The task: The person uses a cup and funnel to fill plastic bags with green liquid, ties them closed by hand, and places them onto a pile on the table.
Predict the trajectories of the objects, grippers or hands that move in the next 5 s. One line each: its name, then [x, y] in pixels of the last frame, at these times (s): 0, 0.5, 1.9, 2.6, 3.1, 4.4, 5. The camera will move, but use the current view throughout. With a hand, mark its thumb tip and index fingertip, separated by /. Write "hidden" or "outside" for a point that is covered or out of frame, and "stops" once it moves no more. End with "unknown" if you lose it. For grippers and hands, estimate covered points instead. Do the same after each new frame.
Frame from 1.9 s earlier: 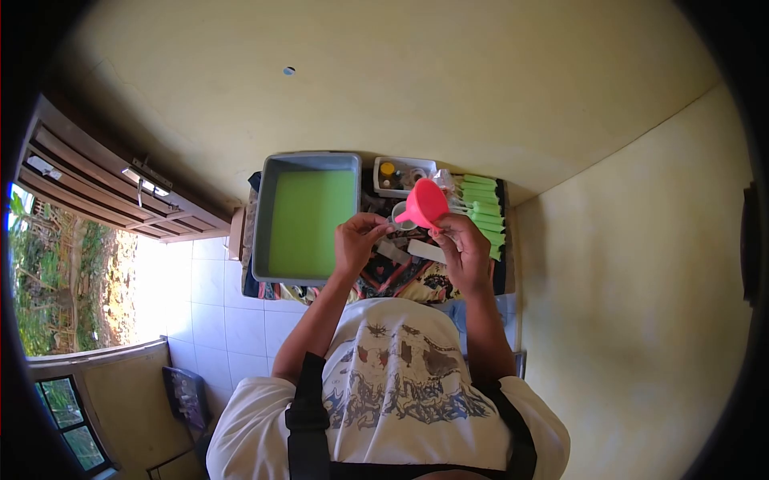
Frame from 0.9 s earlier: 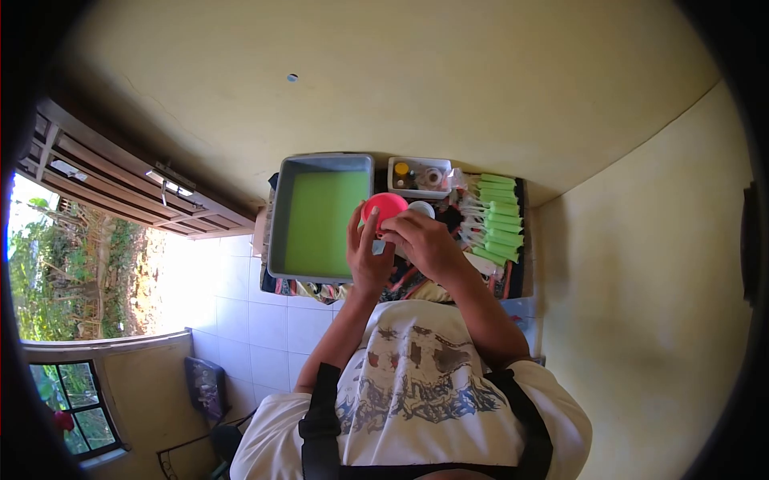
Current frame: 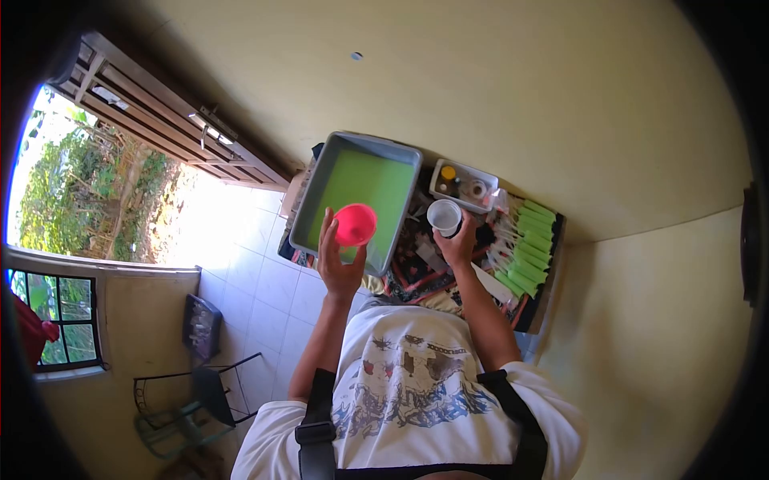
pink plastic funnel: [353, 224] [315, 205] [432, 202] [452, 199] [450, 195] [425, 200] [472, 207]
translucent plastic cup: [445, 217] [384, 200] [469, 190] [488, 185] [485, 178] [449, 226] [448, 226]
narrow clear plastic bag: [348, 253] [292, 229] [415, 231] [453, 239] [449, 234] [413, 229] [428, 234]
left hand: [362, 241]/[339, 221] [308, 219]/[287, 196] [427, 223]/[424, 188] [456, 222]/[452, 183] [450, 216]/[447, 177] [417, 221]/[405, 179] [430, 223]/[417, 188]
right hand: [436, 231]/[460, 207] [377, 202]/[372, 184] [480, 223]/[481, 171] [509, 216]/[508, 169] [507, 210]/[509, 163] [435, 240]/[479, 210] [451, 215]/[489, 188]

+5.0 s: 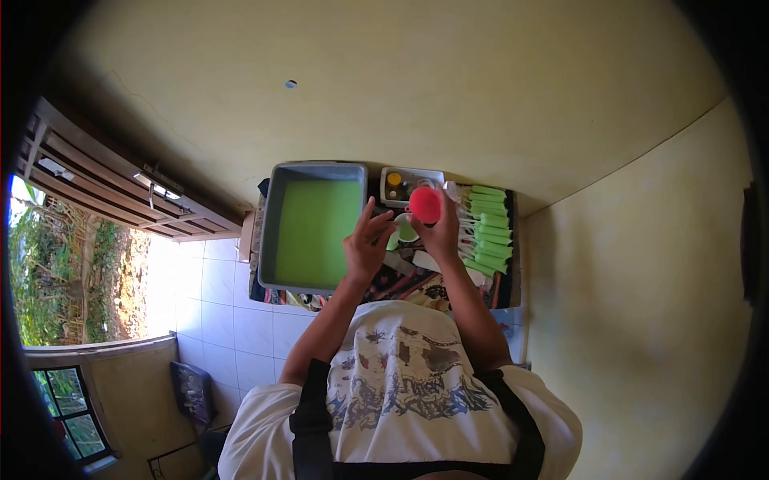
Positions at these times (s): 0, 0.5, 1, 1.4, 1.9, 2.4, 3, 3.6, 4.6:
pink plastic funnel: [425, 205] [406, 226] stops
narrow clear plastic bag: [393, 239] [383, 241] [397, 223] [408, 240] [427, 245] [456, 267] [489, 274] [482, 252] [448, 284]
left hand: [392, 229]/[373, 199] [385, 226]/[380, 214] [394, 236]/[396, 211] [408, 247]/[410, 236] [419, 251]/[423, 239] [453, 261]/[468, 269] [468, 262]/[481, 262] [483, 269]/[480, 280] [441, 271]/[437, 265]
right hand: [409, 217]/[438, 182] [394, 248]/[408, 212] [397, 221]/[393, 207] [410, 235]/[408, 231] [443, 243]/[439, 243] [462, 273]/[457, 261] [506, 290]/[503, 278] [508, 260]/[501, 257] [447, 271]/[447, 262]

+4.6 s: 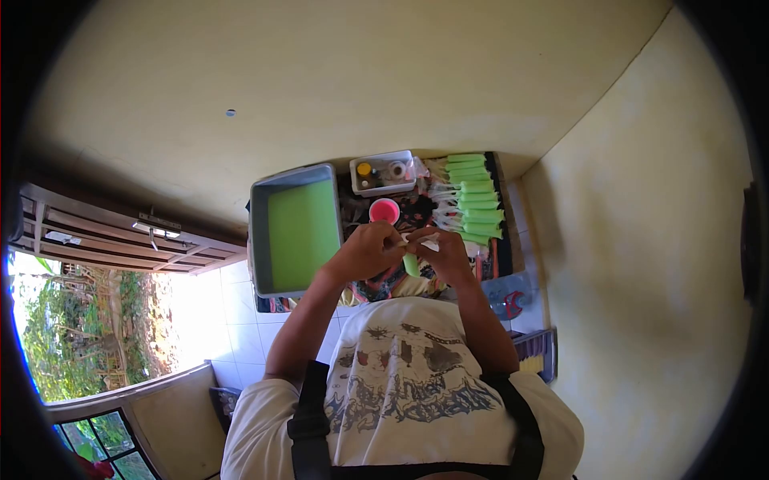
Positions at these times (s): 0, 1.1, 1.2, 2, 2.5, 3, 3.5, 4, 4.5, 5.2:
narrow clear plastic bag: [411, 262] [404, 249] [398, 251] [395, 237] [404, 231] [416, 223] [409, 233] [385, 224] [378, 225] [375, 220]
left hand: [400, 250]/[395, 244] [393, 235]/[393, 225] [394, 230]/[394, 222] [389, 229]/[385, 222] [399, 226]/[402, 227] [407, 221]/[409, 224] [395, 225]/[401, 228] [376, 226]/[376, 218] stops
right hand: [408, 249]/[407, 240] [401, 240]/[401, 227] [402, 238]/[402, 226] [397, 232]/[408, 224] [413, 229]/[408, 224] [423, 221]/[422, 216] [413, 224]/[409, 218] [386, 217]/[384, 216] [385, 216]/[384, 216] [375, 217]/[375, 214]

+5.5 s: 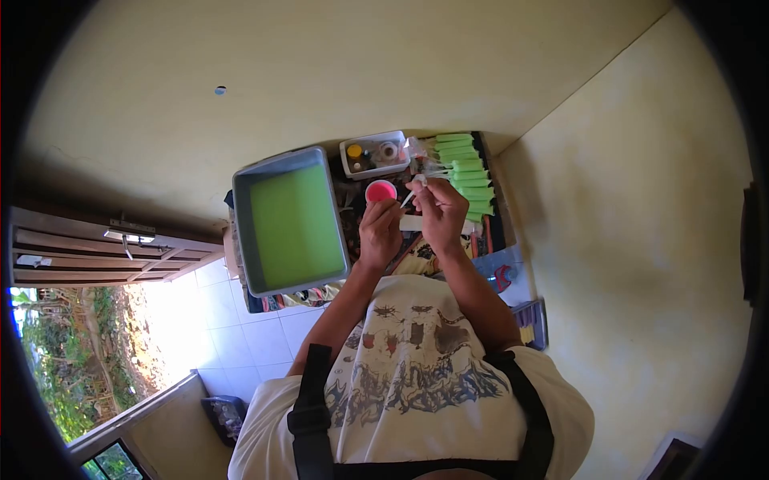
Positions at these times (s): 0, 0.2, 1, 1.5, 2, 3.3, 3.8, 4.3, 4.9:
pink plastic funnel: [381, 193] [381, 193] [381, 193] [381, 193] [381, 193] [381, 193] [381, 193] [379, 197] [406, 173]
narrow clear plastic bag: [406, 202] [415, 198] [454, 180] [463, 169] [459, 169] hidden hidden hidden hidden
narrow clear plastic bag: hidden hidden hidden hidden hidden [400, 223] [380, 224] [361, 224] [374, 209]
left hand: [396, 214]/[399, 209] [407, 211]/[407, 206] [435, 170]/[436, 172] [451, 191]/[447, 190] [434, 177]/[439, 177] [376, 227]/[379, 223] [377, 224]/[371, 220] [360, 224]/[356, 223] [373, 214]/[368, 209]
right hand: [418, 184]/[413, 183] [428, 178]/[423, 179] [457, 190]/[456, 175] [466, 178]/[462, 168] [463, 174]/[459, 163] [406, 219]/[406, 213] [392, 218]/[387, 194] [386, 213]/[385, 208] [421, 192]/[422, 183]

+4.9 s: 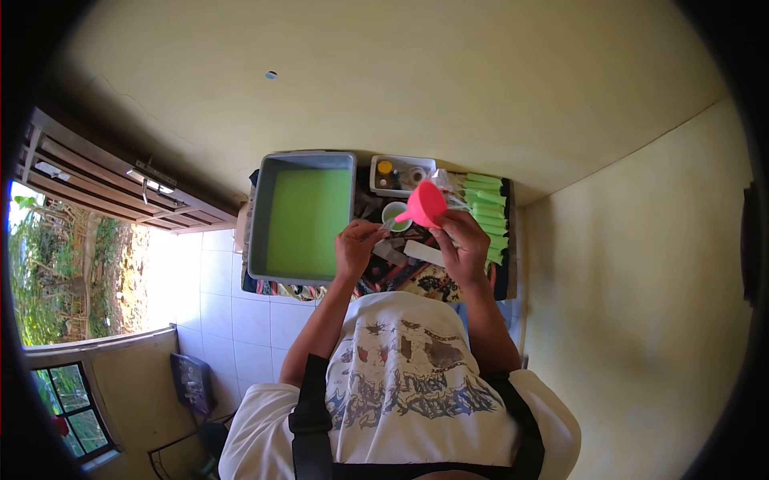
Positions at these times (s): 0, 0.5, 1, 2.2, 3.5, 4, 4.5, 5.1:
pink plastic funnel: [424, 205] [409, 209] [398, 211] [281, 241] [263, 235] [355, 214] [397, 206] [398, 203]
translucent plastic cup: [396, 217] [396, 217] hidden [350, 200] [312, 213] [384, 190] [421, 188] [424, 185]
narrow clear plastic bag: [387, 229] [386, 236] [378, 236] [281, 268] [261, 263] [340, 243] [382, 233] [399, 233]
left hand: [384, 234]/[381, 228] [386, 235]/[382, 230] [392, 231]/[374, 201] [292, 253]/[269, 240] [272, 251]/[246, 231] [355, 235]/[339, 204] [393, 224]/[383, 188] [399, 223]/[386, 186]
right hand: [433, 227]/[436, 219] [416, 234]/[418, 224] [401, 232]/[402, 224] [347, 216]/[361, 180] [312, 231]/[316, 192] [398, 216]/[392, 165] [439, 209]/[426, 172] [445, 204]/[427, 169]

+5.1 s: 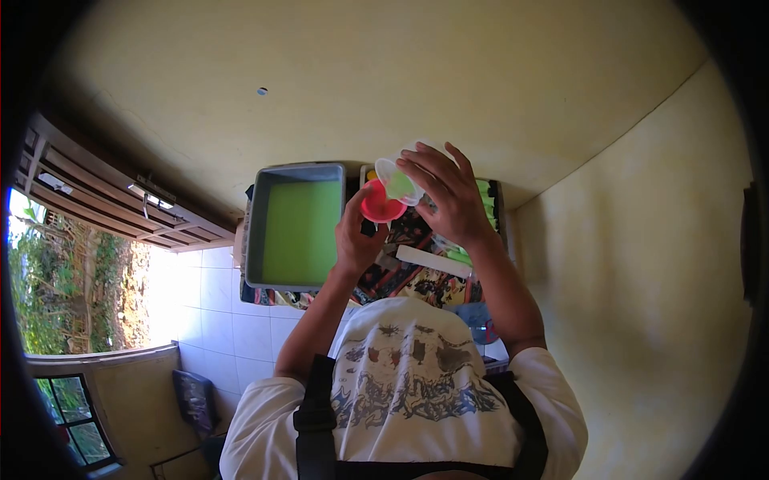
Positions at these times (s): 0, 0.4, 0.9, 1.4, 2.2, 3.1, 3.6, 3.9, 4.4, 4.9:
pink plastic funnel: [382, 203] [378, 200] [377, 199] [374, 199] [354, 205] [275, 223] [252, 224] [248, 224] [289, 209] [338, 201]
translucent plastic cup: [401, 180] [400, 176] [396, 174] [392, 173] [402, 201] [314, 210] [318, 220] [301, 220] [316, 171] [349, 170]
narrow clear plastic bag: [383, 229] [382, 227] [380, 227] [375, 227] [361, 235] [300, 240] [271, 240] [267, 241] [301, 237] [346, 229]
left hand: [384, 221]/[368, 186] [381, 219]/[365, 182] [378, 218]/[363, 182] [376, 218]/[360, 181] [357, 221]/[338, 189] [289, 236]/[258, 216] [264, 238]/[234, 219] [260, 237]/[232, 218] [296, 225]/[272, 201] [340, 216]/[322, 190]
right hand: [423, 197]/[400, 162] [421, 195]/[397, 161] [415, 193]/[393, 159] [403, 191]/[384, 160] [397, 217]/[421, 182] [317, 225]/[314, 191] [316, 229]/[303, 221] [305, 234]/[300, 203] [331, 192]/[323, 145] [378, 184]/[343, 153]

